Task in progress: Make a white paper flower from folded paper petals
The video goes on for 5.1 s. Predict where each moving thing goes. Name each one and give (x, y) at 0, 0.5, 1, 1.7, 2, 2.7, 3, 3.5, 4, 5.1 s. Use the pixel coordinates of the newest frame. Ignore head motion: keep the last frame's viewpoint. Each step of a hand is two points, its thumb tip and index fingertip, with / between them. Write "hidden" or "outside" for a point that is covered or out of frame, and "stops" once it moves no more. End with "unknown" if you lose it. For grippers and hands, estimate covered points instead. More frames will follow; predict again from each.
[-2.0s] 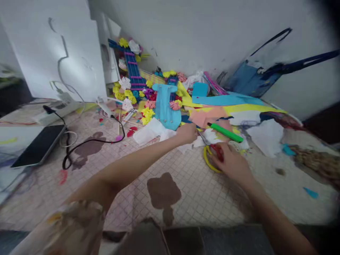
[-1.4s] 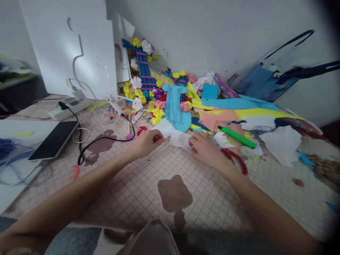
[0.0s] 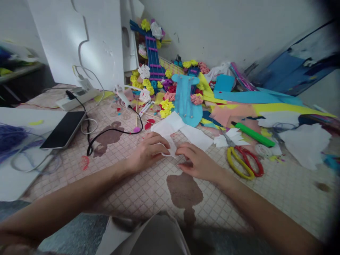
small white paper piece: (171, 149) (169, 156) stops
left hand: (168, 153)/(169, 156) (157, 162)/(166, 161) (160, 168)/(167, 166) (159, 169)/(163, 173) (160, 169)/(167, 171) (163, 170)/(164, 173) (161, 173)/(170, 173) (165, 168)/(166, 170) stops
right hand: (179, 163)/(176, 157) (183, 162)/(177, 164) (181, 166)/(175, 170) (181, 169)/(176, 172) (181, 171)/(176, 175) (179, 172)/(179, 173) (179, 173)/(178, 174) (176, 170)/(178, 172) (178, 177)/(178, 177) (175, 169)/(177, 172)

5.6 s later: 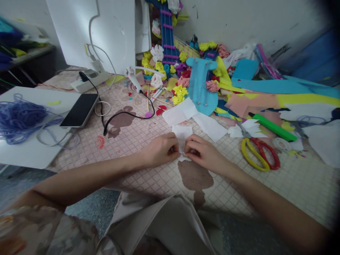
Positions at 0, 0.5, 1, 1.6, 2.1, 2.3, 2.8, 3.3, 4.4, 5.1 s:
left hand: (178, 154)/(175, 154) (178, 154)/(175, 153) (178, 153)/(175, 154) (179, 153)/(175, 153) (179, 153)/(175, 153) (179, 153)/(175, 153) (179, 153)/(175, 153) (179, 155)/(180, 155) (175, 146)/(178, 144) (182, 157)/(182, 154)

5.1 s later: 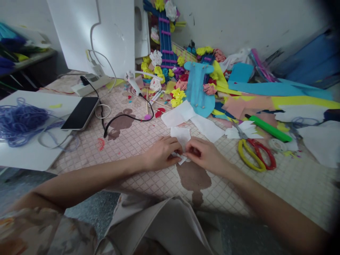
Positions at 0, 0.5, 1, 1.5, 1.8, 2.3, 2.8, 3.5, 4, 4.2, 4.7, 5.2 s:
small white paper piece: (182, 144) (181, 143) (182, 143) (181, 144) (179, 145) (188, 126) (192, 126) (184, 145) (184, 144) (183, 147) stops
left hand: (180, 158)/(180, 155) (178, 149)/(178, 144) (181, 153)/(180, 139) (183, 152)/(179, 136) (172, 136)/(171, 126) (182, 132)/(182, 122) (178, 121)/(184, 116) (177, 126)/(183, 111) (173, 153)/(180, 150) (171, 152)/(175, 155) (176, 159)/(179, 159) (179, 162)/(179, 164)
right hand: (186, 153)/(188, 154) (180, 160)/(186, 156) (182, 159)/(188, 149) (190, 133)/(189, 132) (177, 136)/(178, 128) (195, 123)/(200, 121) (197, 129)/(200, 127) (195, 145)/(186, 142) (194, 150)/(188, 148) (196, 155)/(188, 152) (194, 163)/(188, 159) (192, 161)/(191, 163)

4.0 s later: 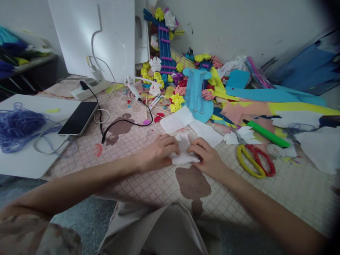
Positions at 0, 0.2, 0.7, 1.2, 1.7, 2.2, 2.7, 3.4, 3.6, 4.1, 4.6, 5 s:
left hand: (172, 160)/(179, 156) (170, 159)/(174, 162) (175, 166)/(179, 166) (179, 169)/(178, 171) (177, 168)/(178, 167) (180, 165)/(179, 166) (179, 165)/(180, 165) (180, 164)/(180, 164) (180, 164)/(181, 164) (180, 163)/(180, 163) (179, 163)/(180, 162) (181, 170)/(181, 163)
right hand: (193, 157)/(188, 155) (196, 162)/(187, 158) (193, 170)/(187, 166) (192, 168)/(190, 170) (192, 170)/(192, 171) (189, 167)/(190, 168) (187, 165)/(189, 166) (187, 164)/(187, 166) (188, 165)/(188, 167) (188, 165)/(188, 166) (189, 164)/(187, 166) (189, 168)/(186, 165)

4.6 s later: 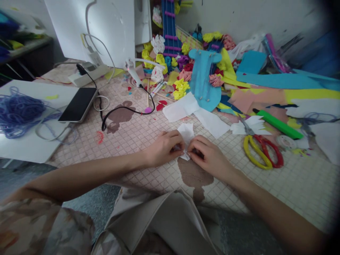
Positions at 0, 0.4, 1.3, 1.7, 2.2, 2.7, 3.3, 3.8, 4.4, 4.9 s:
left hand: (182, 152)/(183, 151) (183, 159)/(183, 152) (178, 154)/(179, 156) (179, 151)/(181, 153) (180, 152)/(180, 152) (181, 153)/(181, 155) (182, 154)/(180, 155) (183, 154)/(181, 153) (182, 154)/(183, 153) (184, 161)/(183, 154)

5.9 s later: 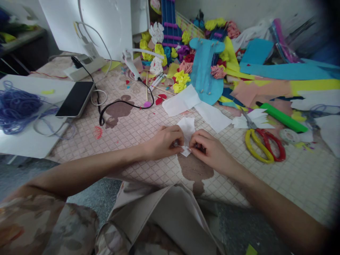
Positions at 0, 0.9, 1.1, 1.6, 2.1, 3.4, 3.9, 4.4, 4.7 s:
left hand: (182, 149)/(182, 147) (183, 149)/(183, 147) (183, 150)/(183, 149) (185, 160)/(182, 149) (183, 145)/(184, 146) (184, 148)/(185, 147) (181, 141)/(180, 137) (181, 121)/(174, 123) (184, 124)/(181, 123)
right hand: (192, 148)/(192, 150) (192, 149)/(191, 148) (192, 151)/(191, 151) (187, 156)/(189, 152) (185, 153)/(189, 148) (186, 154)/(192, 152) (186, 154)/(193, 151) (204, 122)/(202, 123) (192, 121)/(191, 118)

